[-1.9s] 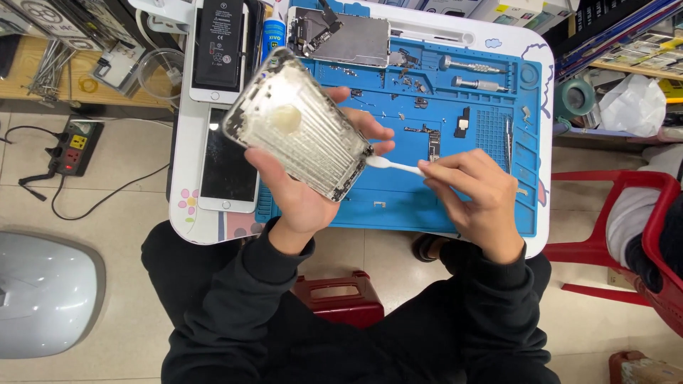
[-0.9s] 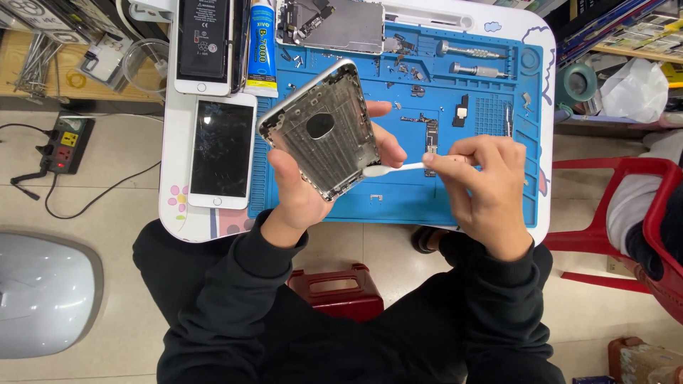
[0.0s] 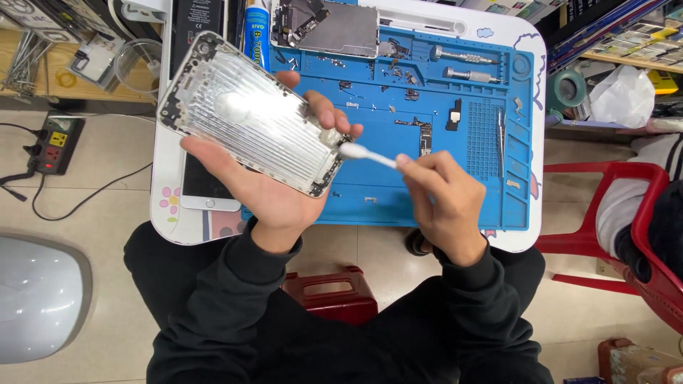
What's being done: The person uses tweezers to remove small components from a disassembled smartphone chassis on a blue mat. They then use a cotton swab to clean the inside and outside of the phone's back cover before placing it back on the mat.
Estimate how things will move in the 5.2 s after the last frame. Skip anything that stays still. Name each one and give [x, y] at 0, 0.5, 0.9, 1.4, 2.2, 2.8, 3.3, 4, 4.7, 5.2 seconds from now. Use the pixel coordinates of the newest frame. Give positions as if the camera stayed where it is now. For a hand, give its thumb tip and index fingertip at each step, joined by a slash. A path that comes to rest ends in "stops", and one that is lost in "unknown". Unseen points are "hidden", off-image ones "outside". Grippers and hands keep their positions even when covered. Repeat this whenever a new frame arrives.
silver phone back cover: [256, 117] [246, 122] [257, 128] [253, 122] [263, 128] [268, 129] [254, 129] [246, 133] [284, 153] [241, 133]
white toothbrush: [394, 164] [369, 187] [391, 164] [366, 193] [375, 183] [370, 193] [381, 178] [358, 212] [352, 220] [351, 211]
left hand: [189, 152]/[297, 82] [183, 161]/[281, 85] [198, 165]/[298, 94] [189, 160]/[287, 85] [202, 161]/[302, 93] [206, 159]/[306, 94] [193, 174]/[290, 91] [178, 183]/[285, 97] [229, 206]/[335, 121] [178, 188]/[279, 98]
right hand: [409, 169]/[397, 157] [377, 193]/[373, 180] [399, 171]/[396, 159] [368, 199]/[369, 190] [378, 189]/[381, 180] [373, 200]/[376, 197] [380, 186]/[385, 178] [360, 222]/[358, 208] [354, 229]/[351, 213] [357, 224]/[352, 204]

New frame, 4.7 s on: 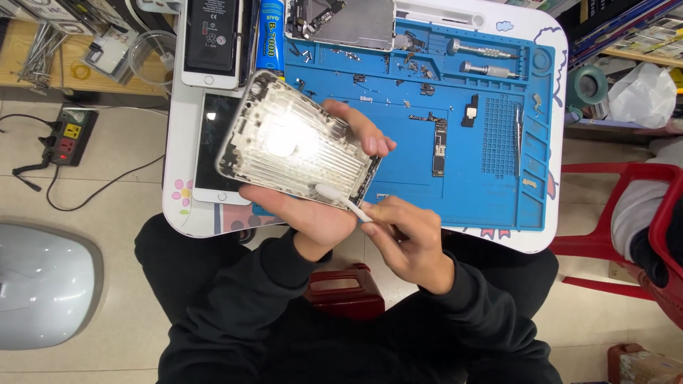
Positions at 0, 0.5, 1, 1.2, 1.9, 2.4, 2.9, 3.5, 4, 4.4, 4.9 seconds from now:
silver phone back cover: [299, 146] [256, 125] [267, 119] [278, 119] [303, 134] [345, 142] [359, 141] [373, 150] [362, 142] [345, 138] [300, 121]
white toothbrush: [364, 217] [363, 207] [354, 196] [350, 192] [350, 196] [376, 198] [374, 188] [376, 180] [368, 177] [367, 189] [358, 206]
left hand: [243, 199]/[351, 115] [192, 180]/[295, 90] [202, 158]/[302, 88] [211, 148]/[312, 86] [241, 162]/[339, 101] [301, 155]/[384, 122] [310, 161]/[395, 119] [328, 161]/[410, 134] [311, 150]/[400, 125] [300, 141]/[385, 118] [249, 127]/[342, 98]
right hand: [365, 226]/[363, 209] [369, 220]/[364, 200] [385, 210]/[366, 189] [383, 210]/[365, 189] [376, 223]/[364, 193] [390, 214]/[379, 183] [392, 220]/[380, 187] [389, 214]/[379, 178] [386, 217]/[374, 183] [385, 213]/[377, 186] [374, 226]/[363, 201]

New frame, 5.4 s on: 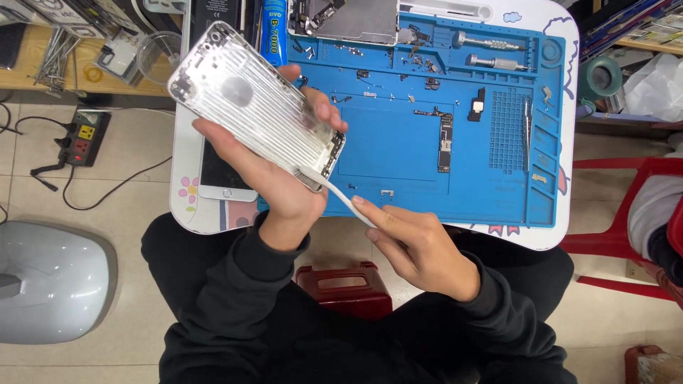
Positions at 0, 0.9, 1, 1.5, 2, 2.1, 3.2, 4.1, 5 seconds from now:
silver phone back cover: [257, 107] [251, 105] [252, 107] [313, 132] [317, 133] [311, 131] [267, 113] [379, 140] [385, 144]
white toothbrush: [350, 204] [361, 194] [387, 163] [380, 167] [381, 166] [379, 167] [376, 176] [418, 139] [459, 127]
left hand: [199, 131]/[301, 75] [189, 126]/[297, 70] [191, 127]/[298, 71] [269, 157]/[339, 93] [278, 157]/[341, 98] [265, 153]/[342, 94] [212, 142]/[316, 76] [393, 136]/[416, 138] [386, 151]/[381, 152]
right hand: [372, 232]/[358, 199] [379, 202]/[370, 193] [404, 173]/[396, 160] [403, 185]/[389, 171] [399, 186]/[387, 170] [396, 190]/[385, 172] [392, 198]/[384, 178] [436, 174]/[425, 149] [484, 157]/[471, 136]

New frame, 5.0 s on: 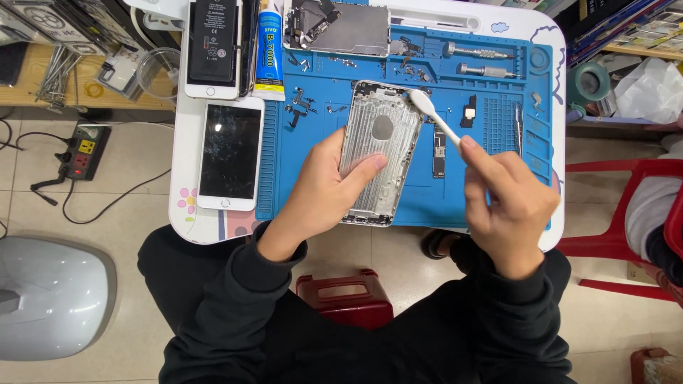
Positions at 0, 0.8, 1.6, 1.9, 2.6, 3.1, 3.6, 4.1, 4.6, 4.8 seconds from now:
silver phone back cover: [379, 153] [378, 169] [385, 166] [388, 163] [402, 175] [399, 168] [395, 168] [383, 152] [377, 147] [368, 138]
white toothbrush: [451, 134] [464, 143] [446, 140] [464, 138] [458, 146] [476, 142] [465, 140] [457, 140] [460, 137] [449, 148]
left hand: [380, 160]/[376, 160] [382, 175]/[388, 150] [390, 170]/[395, 148] [392, 169]/[397, 147] [403, 185]/[411, 136] [401, 175]/[409, 131] [396, 174]/[400, 150] [384, 152]/[392, 117] [374, 144]/[388, 115] [361, 138]/[372, 106]
right hand: [476, 164]/[463, 143] [493, 157]/[476, 140] [476, 158]/[458, 137] [493, 158]/[476, 137] [484, 160]/[470, 143] [503, 155]/[487, 138] [493, 150]/[477, 136] [482, 153]/[468, 137] [485, 151]/[474, 132] [477, 155]/[460, 143]

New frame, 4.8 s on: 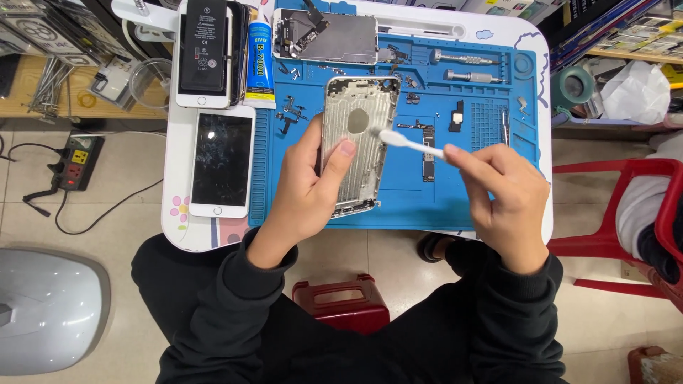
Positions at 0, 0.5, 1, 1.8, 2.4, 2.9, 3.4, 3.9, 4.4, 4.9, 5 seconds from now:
silver phone back cover: [355, 144] [350, 141] [363, 171] [357, 168] [355, 168] [354, 166] [358, 169] [358, 170] [359, 170] [372, 183] [368, 180]
white toothbrush: [437, 153] [478, 134] [439, 160] [454, 190] [422, 181] [421, 179] [418, 180] [418, 177] [425, 181] [475, 133] [476, 136]
left hand: [349, 144]/[359, 113] [344, 135]/[343, 100] [367, 137]/[378, 138] [362, 133]/[376, 142] [357, 132]/[372, 144] [358, 130]/[373, 145] [360, 137]/[369, 151] [366, 140]/[374, 156] [363, 134]/[373, 149] [379, 154]/[393, 135] [376, 149]/[381, 114]
right hand: [464, 159]/[446, 147] [496, 155]/[487, 135] [442, 170]/[442, 152] [452, 199]/[449, 177] [434, 185]/[423, 175] [433, 186]/[425, 172] [426, 186]/[419, 174] [428, 185]/[420, 171] [429, 187]/[428, 172] [480, 158]/[487, 129] [475, 163]/[482, 131]

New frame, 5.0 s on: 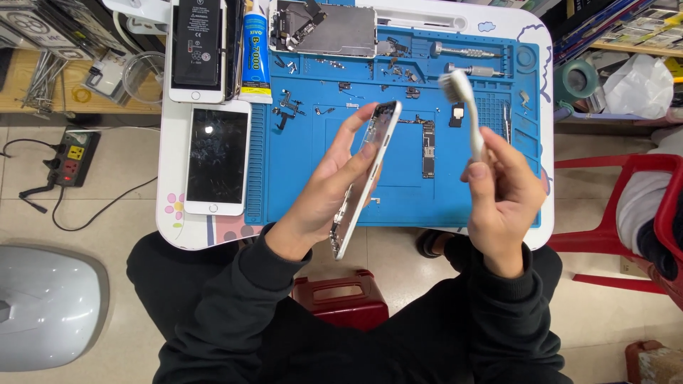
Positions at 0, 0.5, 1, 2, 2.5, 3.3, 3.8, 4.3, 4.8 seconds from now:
silver phone back cover: [365, 177] [361, 175] [354, 152] [348, 153] [318, 142] [289, 137] [364, 172] [360, 168] [308, 140]
white toothbrush: [475, 131] [353, 219] [409, 169] [366, 203] [376, 191] [390, 172] [403, 178] [392, 176] [580, 96]
left hand: [373, 145]/[378, 109] [344, 175]/[400, 113] [313, 128]/[391, 95] [308, 121]/[364, 86] [270, 113]/[329, 75] [234, 137]/[285, 70] [322, 177]/[344, 116] [318, 171]/[338, 113] [279, 170]/[246, 76]
right hand: [474, 159]/[482, 126] [364, 254]/[366, 192] [431, 178]/[424, 162] [387, 211]/[378, 190] [394, 204]/[385, 181] [402, 190]/[400, 167] [372, 200]/[427, 217] [374, 204]/[418, 218] [579, 132]/[577, 122]

